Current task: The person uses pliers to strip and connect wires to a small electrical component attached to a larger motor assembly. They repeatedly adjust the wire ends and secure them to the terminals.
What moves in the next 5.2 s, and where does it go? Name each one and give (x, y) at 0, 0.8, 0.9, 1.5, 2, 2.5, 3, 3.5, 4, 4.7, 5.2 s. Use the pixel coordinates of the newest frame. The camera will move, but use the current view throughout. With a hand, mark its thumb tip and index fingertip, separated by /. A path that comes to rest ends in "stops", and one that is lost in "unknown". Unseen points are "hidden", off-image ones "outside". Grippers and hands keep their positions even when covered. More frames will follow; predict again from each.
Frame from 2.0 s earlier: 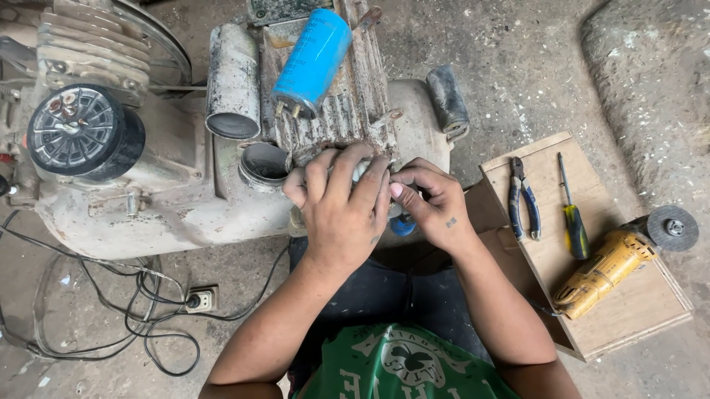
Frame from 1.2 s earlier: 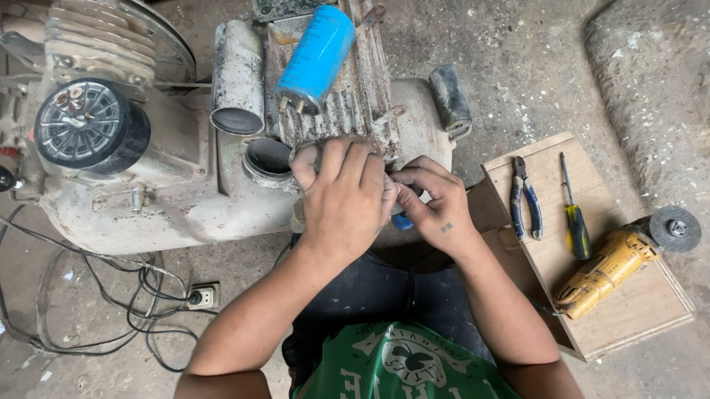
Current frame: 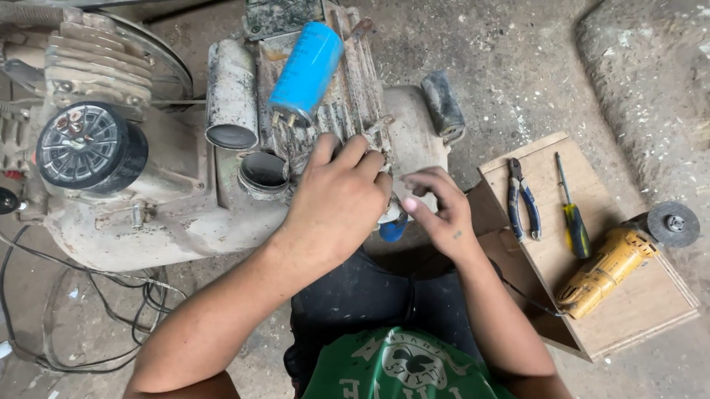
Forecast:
dusty dark blue capacitor: (393, 228) (369, 54) (313, 67) (346, 55) (312, 74) (313, 81) (315, 87) stops
bright light blue capacitor: (306, 71) (306, 71) (306, 71) (317, 46) (257, 57) (252, 85) stops
dark round capacitor end cap: hidden (385, 152) (356, 165) (354, 155) stops
left hand: (380, 182)/(375, 185) (387, 203)/(377, 206) (378, 207)/(381, 211) (323, 93)/(296, 11) (282, 39)/outside (383, 131)/(386, 87) (400, 253)/(403, 237) (378, 229)/(381, 222) (377, 202)/(382, 201) (382, 185)/(393, 178) (378, 189)/(396, 180)
right hand: (401, 198)/(404, 177) (368, 124)/(373, 96) (335, 121)/(330, 102) (368, 96)/(391, 82) (373, 101)/(327, 61) (427, 184)/(426, 177) (409, 214)/(411, 200) (425, 200)/(416, 194) (404, 196)/(401, 193) (402, 187)/(400, 187) (401, 190)/(402, 191)

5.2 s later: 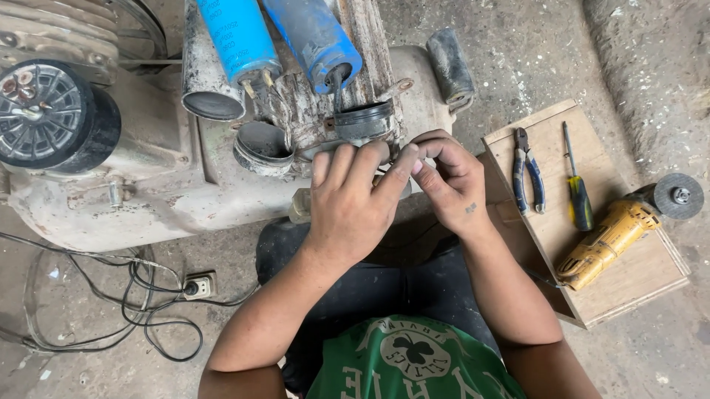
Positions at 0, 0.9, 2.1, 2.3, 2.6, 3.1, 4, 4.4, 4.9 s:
blue-handled cutting pliers: (525, 166) (525, 166) (525, 166) (525, 166) (525, 166) (525, 166) (523, 167) (441, 221) (434, 211)
thin motor lead wires: (413, 162) (407, 162) (405, 164) (403, 166) (403, 166) (396, 159) (402, 170) (399, 169) (402, 162)
left hand: (391, 162)/(412, 151) (396, 159)/(401, 160) (397, 163)/(401, 156) (399, 160)/(395, 165) (389, 158)/(398, 160) (382, 156)/(393, 152) (394, 160)/(401, 161) (391, 156)/(396, 159) (396, 153)/(397, 154)
right hand: (411, 162)/(411, 162) (409, 161)/(409, 161) (405, 163)/(405, 159) (405, 164)/(405, 161) (406, 166)/(410, 164) (397, 162)/(401, 165) (519, 182)/(531, 185) (439, 245)/(449, 228) (431, 249)/(425, 220)

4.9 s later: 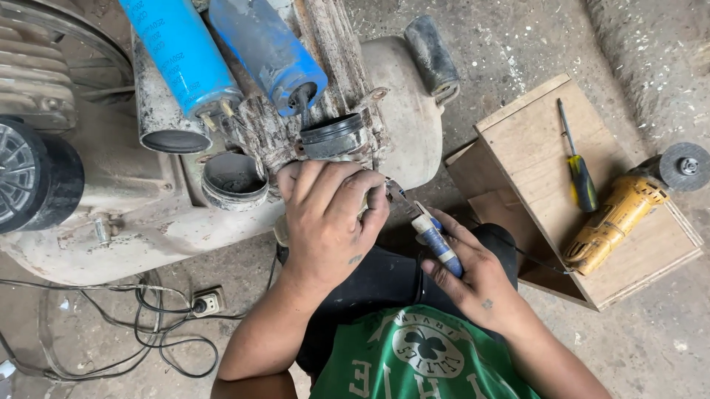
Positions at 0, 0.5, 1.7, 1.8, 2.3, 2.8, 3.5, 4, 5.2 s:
blue-handled cutting pliers: (427, 225) (422, 221) (415, 227) (413, 228) (489, 196) (470, 188) (538, 148) stops
thin motor lead wires: (385, 184) (387, 181) (379, 174) (377, 174) (380, 182) (382, 184) (391, 191) (388, 198) (399, 181)
left hand: (376, 180)/(377, 183) (380, 179)/(381, 181) (369, 182)/(381, 186) (368, 182)/(379, 188) (362, 187)/(375, 189) (365, 184)/(377, 182) (383, 200)/(389, 188) (368, 212)/(379, 200) (377, 200)/(387, 189)
right hand: (427, 266)/(419, 235) (420, 259)/(422, 225) (412, 263)/(408, 264) (408, 265)/(404, 268) (460, 238)/(451, 222) (462, 231)/(467, 222) (391, 193)/(381, 179) (396, 199)/(397, 196) (400, 173)/(400, 178)

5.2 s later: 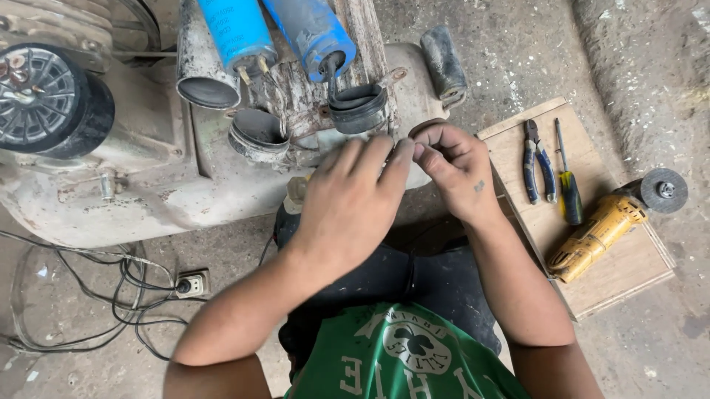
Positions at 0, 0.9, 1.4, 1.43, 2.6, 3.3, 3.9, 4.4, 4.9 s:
thin motor lead wires: (414, 147) (416, 144) (413, 141) (412, 141) (404, 135) (404, 157) (418, 146) (408, 135) (403, 162)
left hand: (394, 158)/(404, 148) (388, 154)/(391, 147) (381, 141)/(386, 142) (382, 143)/(386, 143) (373, 147)/(413, 115) (372, 141)/(380, 139) (387, 151)/(392, 137) (404, 156)/(397, 140) (375, 142)/(391, 142)
right hand: (413, 145)/(412, 151) (416, 144)/(407, 149) (414, 140)/(418, 138) (414, 140)/(417, 137) (398, 144)/(400, 143) (436, 139)/(435, 134) (407, 144)/(412, 150) (417, 143)/(418, 154) (523, 179)/(553, 170)

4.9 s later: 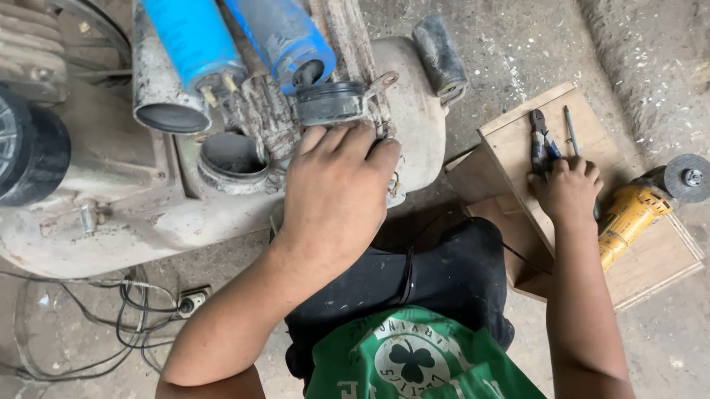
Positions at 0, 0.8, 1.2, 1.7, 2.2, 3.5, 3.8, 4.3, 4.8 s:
blue-handled cutting pliers: (541, 146) (521, 143) (491, 160) (488, 161) (490, 163) (487, 165) (497, 155) (489, 162) (486, 163)
thin motor lead wires: (395, 183) (408, 168) (415, 159) (412, 161) (412, 162) (414, 162) (414, 152) (413, 159) (413, 159)
left hand: (362, 163)/(379, 162) (373, 154)/(379, 161) (383, 151)/(386, 156) (372, 152)/(381, 163) (376, 148)/(382, 163) (380, 146)/(382, 161) (386, 145)/(383, 156) (379, 145)/(380, 157) (377, 145)/(379, 158)
right hand: (528, 175)/(559, 164) (518, 152)/(543, 135) (502, 141)/(515, 135) (509, 135)/(513, 128) (510, 131)/(512, 125) (508, 132)/(521, 148) (517, 128)/(521, 129) (513, 129)/(521, 134) (519, 132)/(523, 148)

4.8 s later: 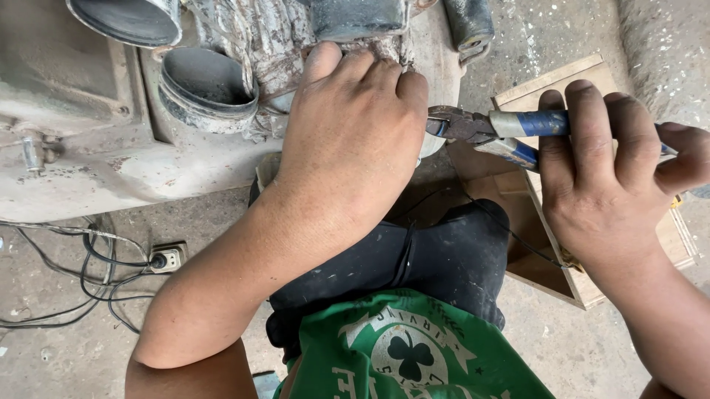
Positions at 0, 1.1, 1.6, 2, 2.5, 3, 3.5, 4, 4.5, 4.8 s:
blue-handled cutting pliers: (513, 134) (506, 137) (502, 140) (492, 142) (570, 98) (478, 143) (486, 136) (467, 141) stops
thin motor lead wires: (433, 120) (428, 120) (427, 120) (424, 121) (423, 120) (421, 118) (423, 117) (418, 121) stops
left hand: (389, 98)/(391, 114) (386, 97)/(387, 117) (397, 95)/(388, 110) (397, 97)/(390, 113) (386, 105)/(386, 118) (384, 104)/(388, 117) (379, 101)/(385, 121) (381, 114)/(390, 123) stops
right hand: (559, 99)/(561, 120) (558, 120)/(549, 122) (547, 129)/(544, 126) (466, 171)/(532, 145) (520, 131)/(526, 135) (461, 154)/(495, 142) (523, 129)/(514, 126) (477, 158)/(486, 145) (463, 153)/(475, 145) (457, 156)/(475, 146)

